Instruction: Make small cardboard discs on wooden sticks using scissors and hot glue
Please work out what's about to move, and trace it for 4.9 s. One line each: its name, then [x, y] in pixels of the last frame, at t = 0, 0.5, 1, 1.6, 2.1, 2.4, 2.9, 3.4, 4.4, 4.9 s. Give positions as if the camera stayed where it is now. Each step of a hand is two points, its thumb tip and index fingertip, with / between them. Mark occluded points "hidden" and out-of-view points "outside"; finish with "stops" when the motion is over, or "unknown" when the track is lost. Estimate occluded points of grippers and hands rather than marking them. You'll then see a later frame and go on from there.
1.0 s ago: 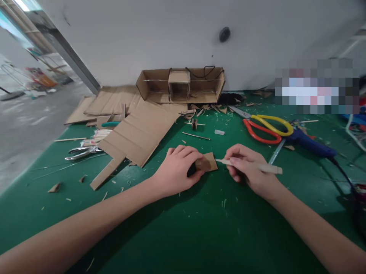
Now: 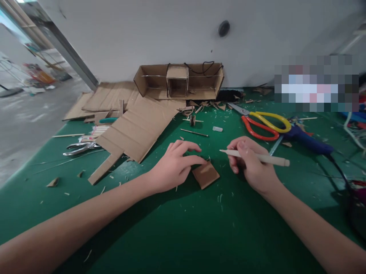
small cardboard rectangle: [206, 174] [206, 169] [206, 167] [190, 146] [191, 143] [192, 142] [187, 149] [206, 161] stops
white marker pen: [256, 157] [248, 166] [245, 168] [213, 156] [213, 156] [213, 156] [232, 159] [241, 162] [222, 162] [223, 161]
left hand: [192, 162]/[206, 165] [201, 177]/[207, 162] [196, 177]/[205, 164] [191, 149]/[190, 142] [187, 139]/[189, 142] [184, 137]/[189, 140] [184, 153]/[184, 137] [200, 173]/[203, 149] [200, 171]/[202, 158] [200, 171]/[201, 158]
right hand: [237, 141]/[230, 152] [221, 156]/[224, 162] [220, 156]/[226, 165] [244, 145]/[233, 129] [260, 129]/[256, 124] [258, 123]/[259, 116] [228, 156]/[228, 160] [220, 158]/[225, 160] [208, 161]/[208, 163] [209, 163]/[210, 167]

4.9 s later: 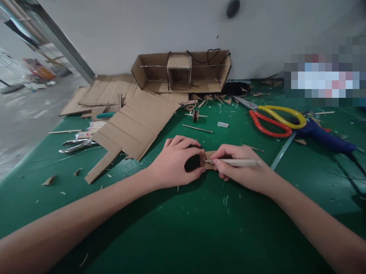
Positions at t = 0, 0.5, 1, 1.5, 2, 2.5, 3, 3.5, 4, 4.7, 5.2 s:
white marker pen: [234, 162] [234, 163] [236, 164] [233, 162] [233, 163] [230, 165] [226, 165] [227, 165] [224, 166] [228, 165] [230, 166]

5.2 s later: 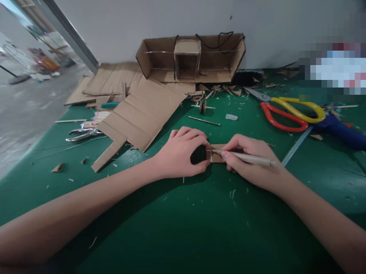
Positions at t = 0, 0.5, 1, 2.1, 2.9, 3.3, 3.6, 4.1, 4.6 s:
small cardboard rectangle: [217, 153] [217, 153] [217, 153] [218, 161] [219, 161] [218, 161] [217, 155] [215, 145] [215, 142]
white marker pen: [244, 157] [245, 158] [249, 158] [249, 156] [251, 161] [251, 162] [277, 139] [255, 127] [252, 131]
left hand: [207, 163]/[209, 149] [207, 163]/[209, 149] [208, 163]/[209, 149] [205, 164]/[214, 151] [205, 164]/[214, 151] [205, 163]/[213, 151] [205, 162]/[209, 148] [201, 153]/[207, 137] [200, 145]/[206, 126]
right hand: [223, 153]/[225, 157] [223, 154]/[228, 158] [226, 155]/[231, 161] [223, 152]/[230, 158] [224, 162]/[233, 169] [225, 163]/[234, 169] [248, 129]/[256, 133] [245, 138]/[244, 121] [295, 121]/[298, 113]

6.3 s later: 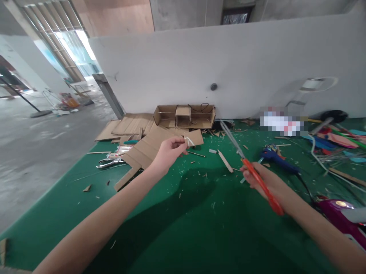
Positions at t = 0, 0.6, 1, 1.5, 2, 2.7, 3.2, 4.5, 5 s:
small cardboard rectangle: [193, 139] [207, 180] [207, 180] [207, 180] [203, 183] [203, 183] [202, 182] [206, 170] [205, 166]
red and yellow scissors: [250, 167] [241, 150] stops
thin metal rod: [196, 154] [198, 155] [210, 150] hidden hidden hidden hidden [210, 177] [206, 174]
left hand: [187, 145]/[186, 143] [193, 159]/[198, 156] [205, 152]/[209, 152] [194, 164]/[195, 161] [199, 186]/[196, 179] [200, 186]/[198, 179] [199, 186]/[196, 181] [202, 177]/[201, 168] [198, 172]/[199, 173]
right hand: [242, 172]/[243, 174] [239, 146]/[246, 147] [215, 147]/[214, 142] [216, 144]/[216, 163] [204, 158]/[208, 171] [204, 159]/[207, 172] [201, 161]/[205, 174] [220, 188]/[213, 181] [209, 180]/[208, 185]

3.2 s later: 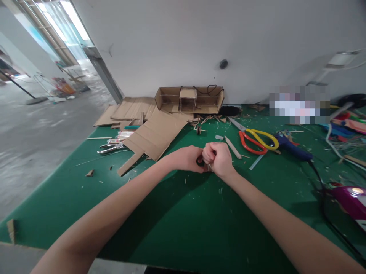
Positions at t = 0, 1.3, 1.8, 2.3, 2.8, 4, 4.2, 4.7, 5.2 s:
small cardboard rectangle: [209, 167] [213, 155] [212, 151] [211, 146] [209, 142] [213, 141] [214, 142] [208, 155] [207, 148]
thin metal rod: hidden [217, 163] [212, 160] [212, 156] [210, 151] hidden hidden hidden [208, 153]
left hand: [205, 171]/[202, 166] [209, 162]/[208, 154] [204, 157]/[205, 158] [203, 152]/[204, 153] [202, 149]/[205, 152] [206, 148]/[209, 148] [208, 149]/[205, 131] [210, 168]/[216, 135] [207, 163]/[213, 152]
right hand: [209, 145]/[214, 159] [228, 174]/[221, 166] [217, 165]/[215, 170] [215, 157]/[215, 162] [212, 154]/[211, 161] unknown

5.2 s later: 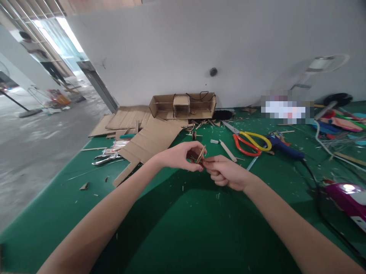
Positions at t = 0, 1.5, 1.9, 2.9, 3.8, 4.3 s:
small cardboard rectangle: [201, 155] [191, 143] [192, 153] [197, 164] [184, 124] [172, 103]
red and yellow scissors: [246, 139] [246, 139] [246, 139] [244, 138] [234, 149] [218, 147]
thin metal rod: [202, 158] [206, 163] [209, 155] [218, 151] [218, 151] hidden
left hand: [202, 170]/[207, 158] [191, 142]/[190, 146] [193, 153]/[195, 148] [192, 172]/[191, 163] [187, 133]/[182, 132] [175, 114]/[168, 113]
right hand: [200, 162]/[201, 169] [216, 151]/[211, 147] [213, 158]/[212, 159] [249, 143]/[249, 140] [227, 148]/[234, 162] [211, 154]/[210, 151]

